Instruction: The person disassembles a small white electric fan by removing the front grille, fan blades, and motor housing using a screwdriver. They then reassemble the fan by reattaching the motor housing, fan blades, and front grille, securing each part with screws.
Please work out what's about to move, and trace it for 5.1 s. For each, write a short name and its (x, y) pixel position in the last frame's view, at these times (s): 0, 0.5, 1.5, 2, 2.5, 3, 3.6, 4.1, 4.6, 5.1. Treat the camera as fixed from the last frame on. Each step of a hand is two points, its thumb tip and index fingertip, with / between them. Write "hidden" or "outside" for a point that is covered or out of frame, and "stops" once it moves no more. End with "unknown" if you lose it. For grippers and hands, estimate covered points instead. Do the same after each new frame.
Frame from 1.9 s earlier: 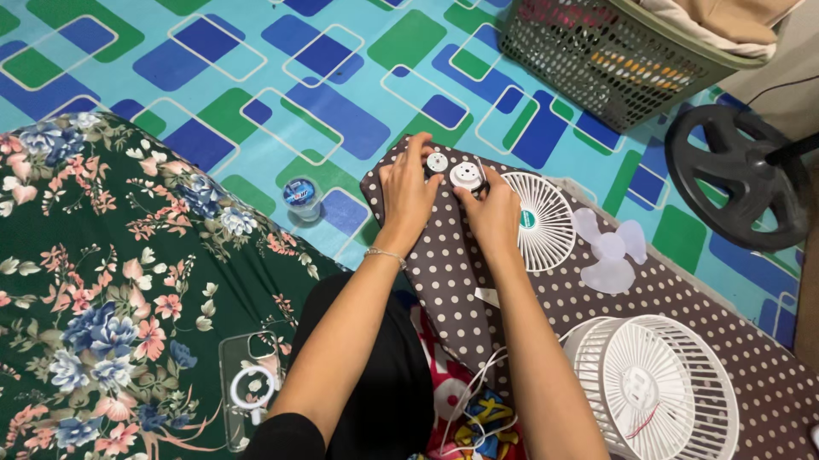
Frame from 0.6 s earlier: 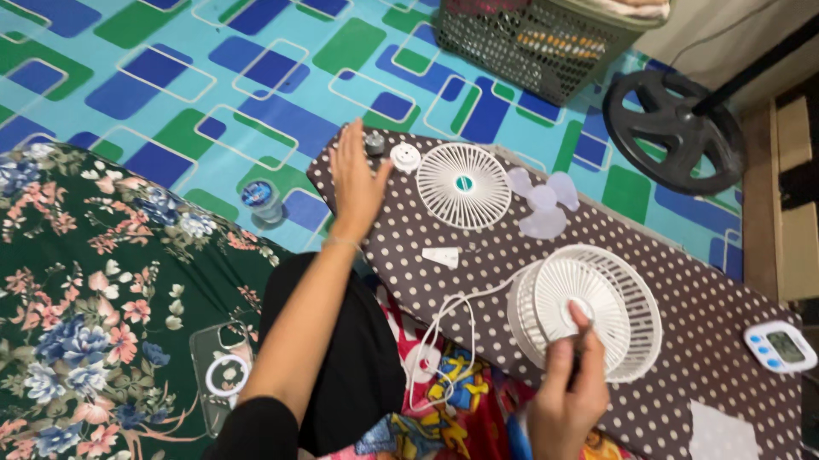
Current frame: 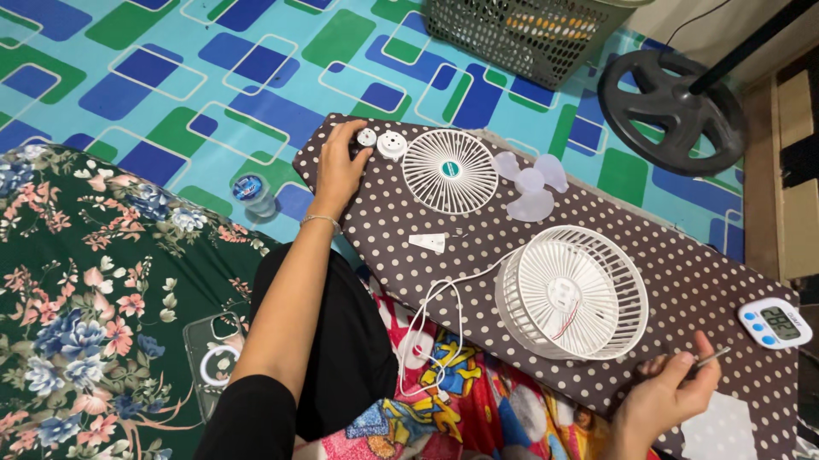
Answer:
white fan body with rear grille and base: (569, 294) (569, 294) (571, 281) (573, 293) (592, 295) (614, 279) (660, 230) (641, 220) (654, 229) (650, 231)
black-handled screwdriver: (701, 363) (685, 358) (634, 336) (625, 336) (616, 336) (608, 336) (616, 322) (615, 327) (612, 327) (599, 331)
small metal motor: (366, 138) (365, 133) (404, 131) stops
left hand: (370, 150)/(361, 122) (373, 149)/(353, 110) (514, 251)/(531, 219) (511, 259)/(532, 226) (525, 259)/(558, 222) (546, 235)/(588, 198) (600, 165)/(649, 125) (608, 203)/(595, 141) (594, 267)/(605, 218) (569, 245)/(591, 208)
right hand: (684, 354)/(693, 335) (672, 350)/(677, 332) (628, 326)/(629, 308) (629, 323)/(612, 304) (590, 323)/(600, 308) (589, 325)/(602, 304) (593, 320)/(605, 299) (592, 320)/(602, 299) (589, 320)/(600, 300) (582, 324)/(595, 309)

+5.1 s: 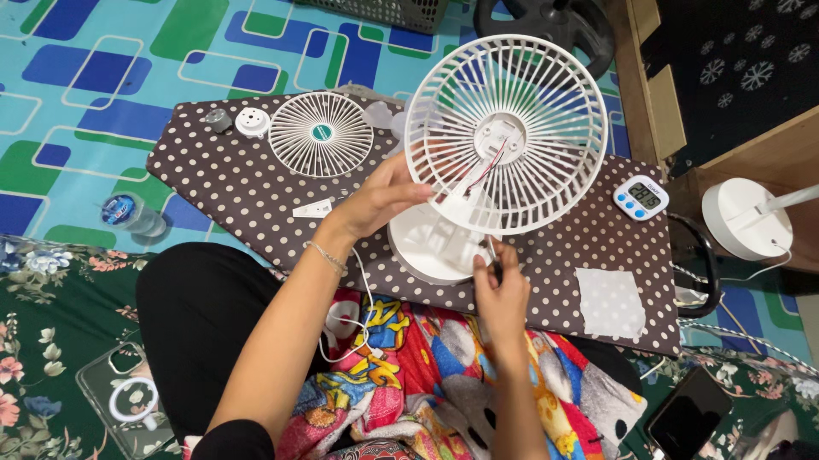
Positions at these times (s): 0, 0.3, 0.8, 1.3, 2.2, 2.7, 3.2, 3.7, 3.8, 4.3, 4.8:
white fan body with rear grille and base: (496, 153) (488, 152) (405, 169) (411, 168) (485, 159) (497, 159) (465, 161) (404, 190) (401, 198) (398, 217) (497, 185)
black-handled screwdriver: (495, 261) (489, 271) (488, 234) (483, 236) (467, 255) (552, 237) (541, 234) hidden hidden hidden (542, 266)
left hand: (426, 190)/(444, 147) (403, 150)/(440, 143) (401, 158)/(461, 146) (399, 164)/(424, 156) (444, 277)/(444, 235) (424, 253)/(437, 204) (425, 215)/(423, 218) (411, 244)/(415, 244) (406, 252)/(410, 252) (416, 241)/(420, 238) (436, 230)/(433, 226)
right hand: (478, 259)/(488, 242) (472, 259)/(491, 241) (464, 232)/(474, 211) (460, 231)/(472, 215) (452, 244)/(463, 242) (513, 227)/(567, 201) (465, 228)/(529, 214) (437, 260)/(476, 241) (433, 271)/(467, 253) (438, 286)/(469, 257) (517, 239)/(526, 239)

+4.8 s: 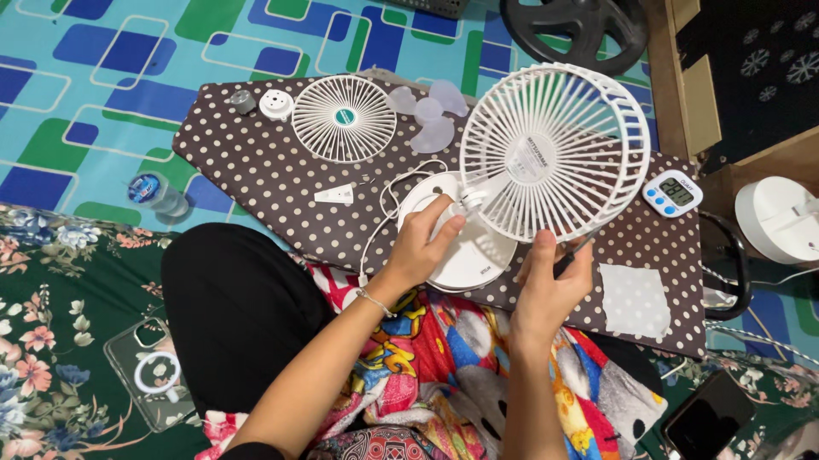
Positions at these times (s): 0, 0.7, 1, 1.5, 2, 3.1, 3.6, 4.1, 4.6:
white fan body with rear grille and base: (525, 172) (423, 206) (438, 192) (520, 170) (516, 160) (527, 171) (527, 159) stops
black-handled screwdriver: (567, 258) (565, 255) (564, 254) (563, 252) (526, 291) (495, 241) (505, 223) (505, 216) (513, 220)
left hand: (459, 216)/(455, 212) (447, 223)/(447, 216) (448, 225)/(447, 221) (456, 214)/(451, 213) (453, 208)/(450, 211) (443, 204)/(457, 209) (454, 201)/(471, 209) (457, 198)/(473, 204) (468, 194)/(475, 209)
right hand: (543, 228)/(551, 229) (468, 279)/(467, 237) (479, 261)/(516, 218) (536, 222)/(545, 223) (520, 288)/(517, 259) (497, 241)/(503, 240) (524, 229)/(523, 236) (513, 228)/(521, 228) (519, 227)/(524, 221)

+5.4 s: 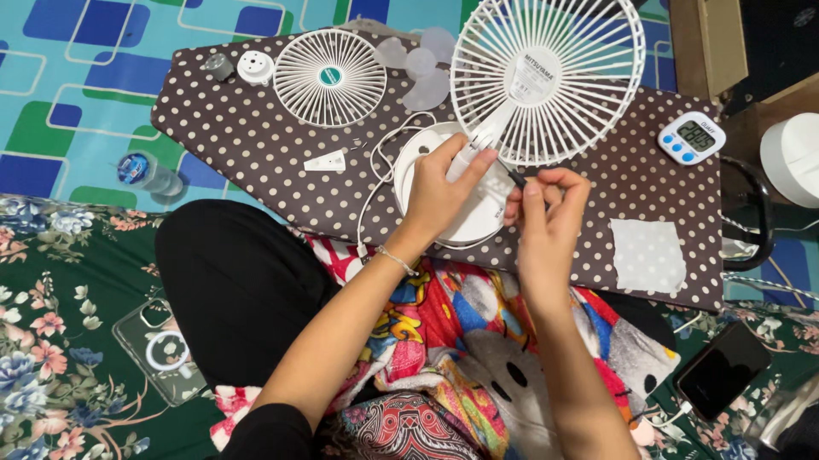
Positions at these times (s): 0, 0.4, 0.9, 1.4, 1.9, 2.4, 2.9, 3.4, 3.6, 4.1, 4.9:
white fan body with rear grille and base: (527, 96) (526, 98) (513, 89) (504, 87) (518, 111) (530, 131) (533, 128) (527, 123) (525, 121) (526, 139) (526, 143)
black-handled screwdriver: (514, 176) (504, 188) (507, 158) (520, 169) (491, 199) (498, 191) (506, 193) (483, 211) (479, 210) (493, 207) (502, 205)
left hand: (491, 156)/(473, 162) (489, 158)/(471, 160) (457, 146)/(469, 151) (455, 145)/(465, 163) (463, 158)/(465, 174) (476, 166)/(476, 154) (483, 171)/(470, 168) (469, 161)/(466, 180) (462, 156)/(470, 171) (464, 157)/(464, 187) (464, 159)/(464, 189)
right hand: (529, 187)/(537, 181) (510, 182)/(489, 195) (511, 167)/(512, 162) (513, 167)/(532, 159) (501, 201)/(486, 219) (496, 202)/(496, 221) (502, 203)/(519, 209) (492, 223)/(473, 222) (489, 234)/(466, 240) (509, 233)/(476, 239) (522, 221)/(485, 225)

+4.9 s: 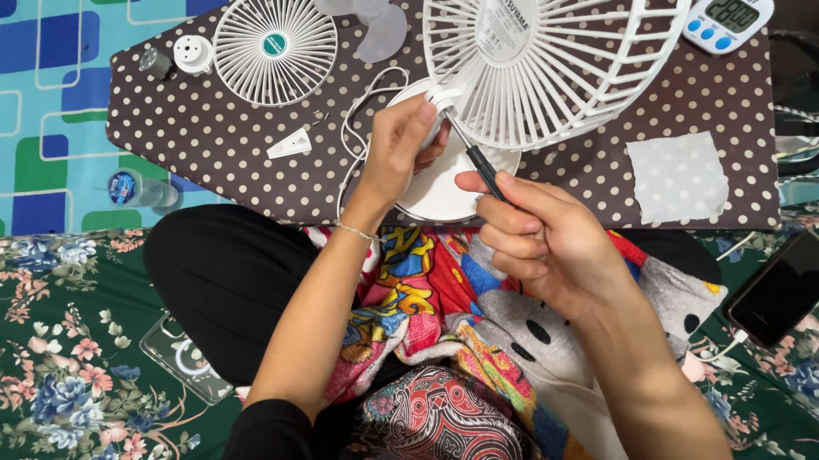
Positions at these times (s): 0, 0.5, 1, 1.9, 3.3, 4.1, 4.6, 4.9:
white fan body with rear grille and base: (505, 61) (499, 66) (500, 63) (496, 78) (462, 63) (458, 69) stops
black-handled screwdriver: (479, 158) (486, 138) (489, 136) (484, 139) (461, 159) (459, 139) (461, 135) (464, 153)
left hand: (427, 104)/(440, 139) (432, 97)/(457, 112) (427, 100)/(453, 122) (427, 96)/(443, 133) (395, 101)/(422, 134) (399, 103)/(422, 135) (402, 101)/(425, 131) (404, 104)/(428, 129)
right hand: (507, 175)/(461, 188) (499, 168)/(507, 152) (512, 150)/(506, 154) (493, 154)/(479, 174) (480, 175)/(464, 202) (467, 155)/(476, 154) (476, 165)/(489, 152) (478, 162)/(463, 188)

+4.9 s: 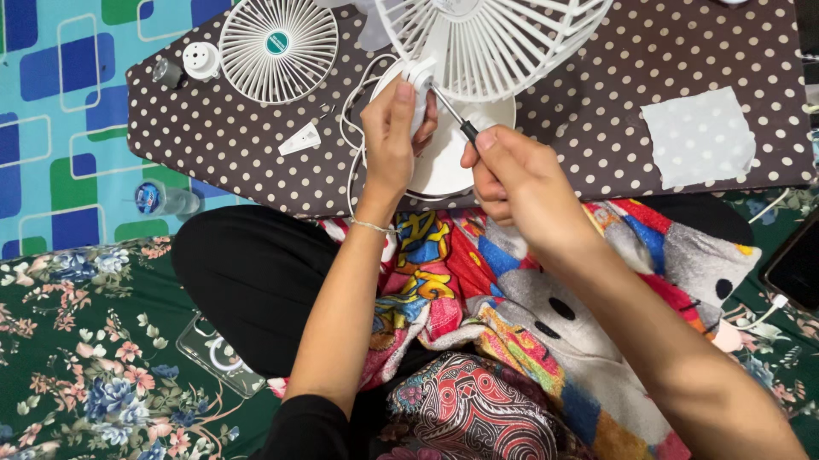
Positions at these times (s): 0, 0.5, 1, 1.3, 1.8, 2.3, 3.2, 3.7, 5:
black-handled screwdriver: (467, 129) (462, 128) (455, 115) (461, 103) (466, 126) (463, 129) (454, 117) (462, 134) (462, 122)
right hand: (482, 137)/(469, 166) (480, 129)/(468, 164) (456, 135)/(474, 136) (491, 136)/(488, 110) (486, 129)/(471, 164) (481, 127)/(468, 166) (469, 140)/(475, 127) (466, 145)/(463, 166) (459, 135)/(476, 139)

